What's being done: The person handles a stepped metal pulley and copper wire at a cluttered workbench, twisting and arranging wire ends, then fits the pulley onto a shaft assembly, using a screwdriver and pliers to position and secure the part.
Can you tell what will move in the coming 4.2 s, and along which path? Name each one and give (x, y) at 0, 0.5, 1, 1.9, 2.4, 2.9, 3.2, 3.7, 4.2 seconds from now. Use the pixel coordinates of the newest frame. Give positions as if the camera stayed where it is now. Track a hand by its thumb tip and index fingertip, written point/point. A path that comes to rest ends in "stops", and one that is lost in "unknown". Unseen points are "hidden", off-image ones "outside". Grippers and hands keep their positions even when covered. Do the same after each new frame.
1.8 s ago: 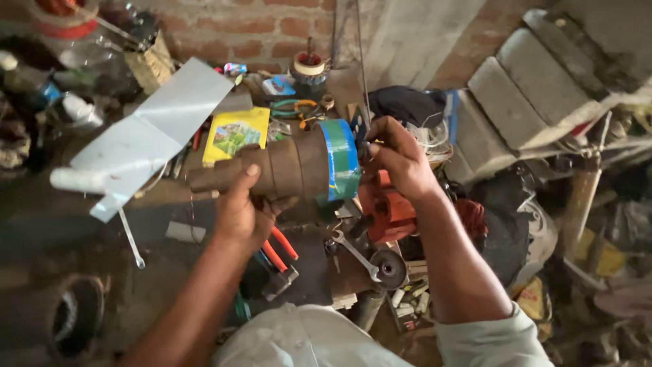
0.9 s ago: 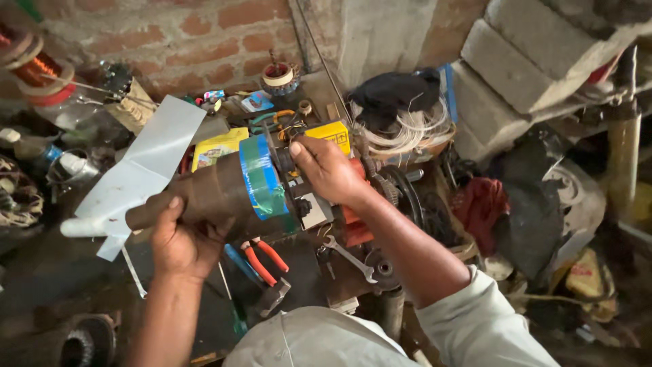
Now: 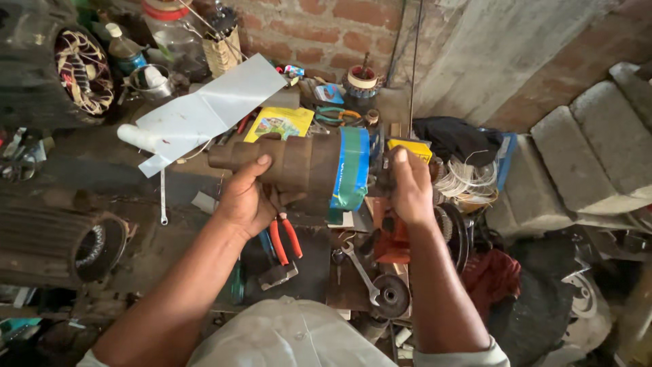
stepped metal pulley with blue-green tape: (301, 165) (326, 167) (325, 164) (308, 162) (307, 164) (306, 162) stops
perforated metal bracket with bolt: (380, 153) (402, 155) (404, 151) (383, 156) (386, 157) (385, 152) (384, 153) (387, 146) (387, 143)
left hand: (264, 159)/(284, 149) (285, 157)/(304, 150) (287, 154)/(307, 148) (272, 158)/(294, 148) (272, 159)/(294, 148) (270, 158)/(292, 146) (269, 157)/(291, 147) stops
right hand: (393, 155)/(384, 165) (412, 166)/(407, 161) (413, 156)/(406, 159) (398, 167)/(392, 165) (401, 161)/(391, 167) (399, 162)/(393, 173) (396, 169)/(394, 165) (401, 163)/(400, 163) (399, 163)/(397, 160)

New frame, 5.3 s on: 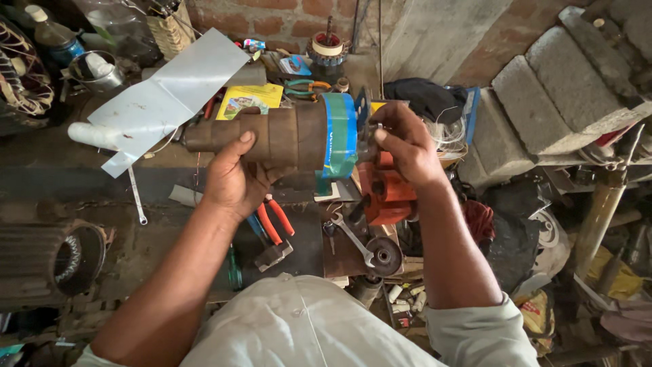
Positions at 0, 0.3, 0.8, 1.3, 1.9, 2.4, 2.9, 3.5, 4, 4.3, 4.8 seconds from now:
stepped metal pulley with blue-green tape: (285, 138) (285, 137) (286, 137) (278, 135) (268, 133) (268, 133) (271, 133) (277, 132) stops
perforated metal bracket with bolt: (364, 115) (365, 114) (364, 114) (357, 117) (364, 96) (367, 90) (367, 89) (366, 94) (362, 100) (360, 115) (360, 114)
left hand: (248, 136)/(268, 123) (248, 135)/(269, 123) (249, 135)/(271, 123) (239, 134)/(261, 121) (232, 130)/(253, 119) (231, 130)/(250, 117) (234, 130)/(253, 115) (241, 128)/(258, 117) stops
right hand: (382, 128)/(377, 127) (378, 123)/(379, 135) (378, 128)/(375, 132) (366, 129)/(371, 110) (365, 112)/(363, 102) (360, 113)/(362, 100) (361, 127)/(368, 105) (369, 119)/(369, 101) (372, 111)/(368, 118) (368, 123)/(368, 131) (370, 124)/(369, 124)

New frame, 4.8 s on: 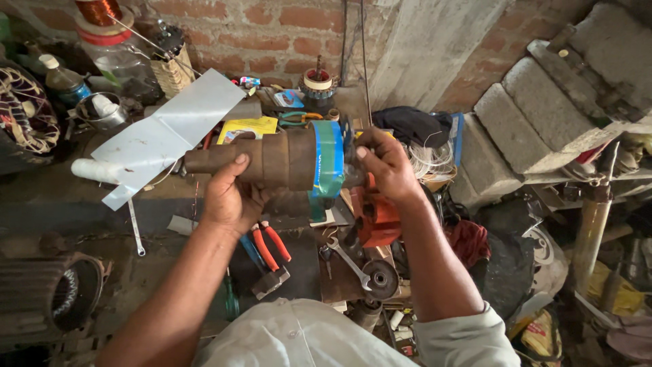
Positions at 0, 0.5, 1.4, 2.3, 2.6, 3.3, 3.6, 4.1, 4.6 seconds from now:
right hand: (359, 150)/(359, 150) (357, 151)/(357, 155) (355, 148)/(353, 153) (359, 148)/(352, 140) (356, 160)/(354, 139) (365, 143)/(361, 158) (368, 145)/(363, 144) (364, 135)/(355, 137) (363, 139)/(362, 131)

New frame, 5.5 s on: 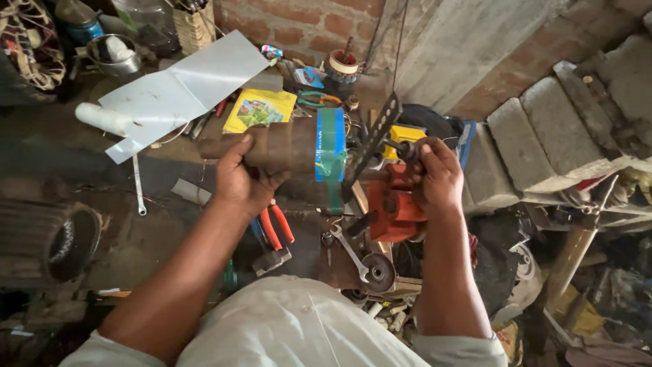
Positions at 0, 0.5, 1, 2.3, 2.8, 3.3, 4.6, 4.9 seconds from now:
stepped metal pulley with blue-green tape: (285, 148) (288, 149) (280, 154) (295, 158) (291, 153) (288, 159) (294, 157) (296, 155)
perforated metal bracket with bolt: (372, 143) (373, 143) (358, 147) (368, 140) (362, 137) (359, 151) (369, 147) (370, 141)
left hand: (248, 138)/(266, 130) (253, 141)/(270, 134) (244, 140)/(263, 134) (260, 152)/(277, 143) (254, 146)/(272, 135) (254, 149)/(272, 141) (266, 151)/(280, 140) (266, 149)/(279, 137)
right hand: (423, 146)/(417, 149) (410, 150)/(400, 153) (384, 149)/(379, 152) (389, 147)/(382, 161) (390, 134)/(380, 157) (390, 144)/(382, 166) stops

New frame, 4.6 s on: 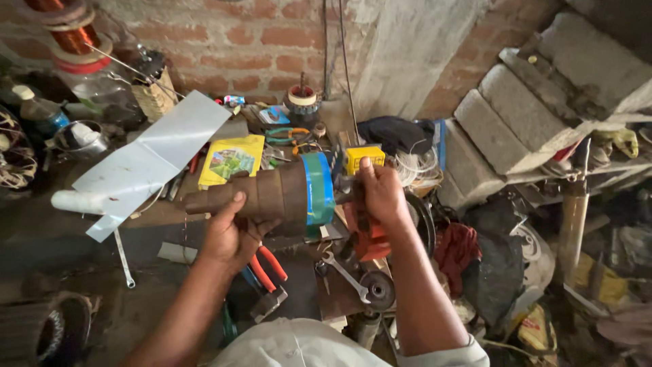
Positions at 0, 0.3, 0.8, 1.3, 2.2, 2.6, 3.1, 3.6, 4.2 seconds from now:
stepped metal pulley with blue-green tape: (270, 195) (271, 193) (271, 189) (270, 186) (272, 184) stops
perforated metal bracket with bolt: (341, 168) (340, 162) (343, 156) (342, 149) (340, 144) stops
left hand: (241, 195)/(253, 182) (240, 193)/(252, 179) (238, 190)/(250, 172) (236, 187)/(252, 170) (239, 186)/(253, 171) (240, 186)/(255, 171) stops
right hand: (363, 162)/(358, 181) (360, 163)/(356, 182) (365, 156)/(364, 179) (368, 158)/(363, 176) (364, 162)/(361, 172) (365, 163)/(361, 172) (367, 152)/(366, 178) (364, 149)/(364, 175) (367, 153)/(362, 172)

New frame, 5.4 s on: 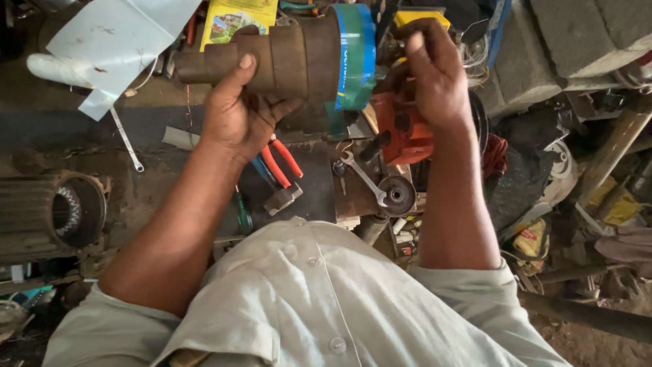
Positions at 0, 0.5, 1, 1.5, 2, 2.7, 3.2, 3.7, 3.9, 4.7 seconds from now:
perforated metal bracket with bolt: (385, 22) (385, 21) (380, 28) (378, 31) (387, 16) (391, 12) (390, 13) (389, 11) (389, 10) (386, 4)
left hand: (247, 58)/(271, 46) (247, 58)/(269, 39) (246, 65)/(265, 47) (248, 72)/(260, 47) (250, 65)/(267, 44) (254, 64)/(270, 42) (253, 64)/(266, 39) (255, 65)/(274, 45) (254, 65)/(270, 43) (253, 60)/(274, 42)
right hand: (414, 28)/(404, 56) (410, 35)/(404, 58) (399, 39)/(394, 66) (396, 40)/(392, 64) (406, 30)/(392, 55) (403, 39)/(396, 62) (401, 26)/(390, 61) (403, 29)/(397, 70) (399, 43)/(393, 53) (401, 31)/(393, 55)

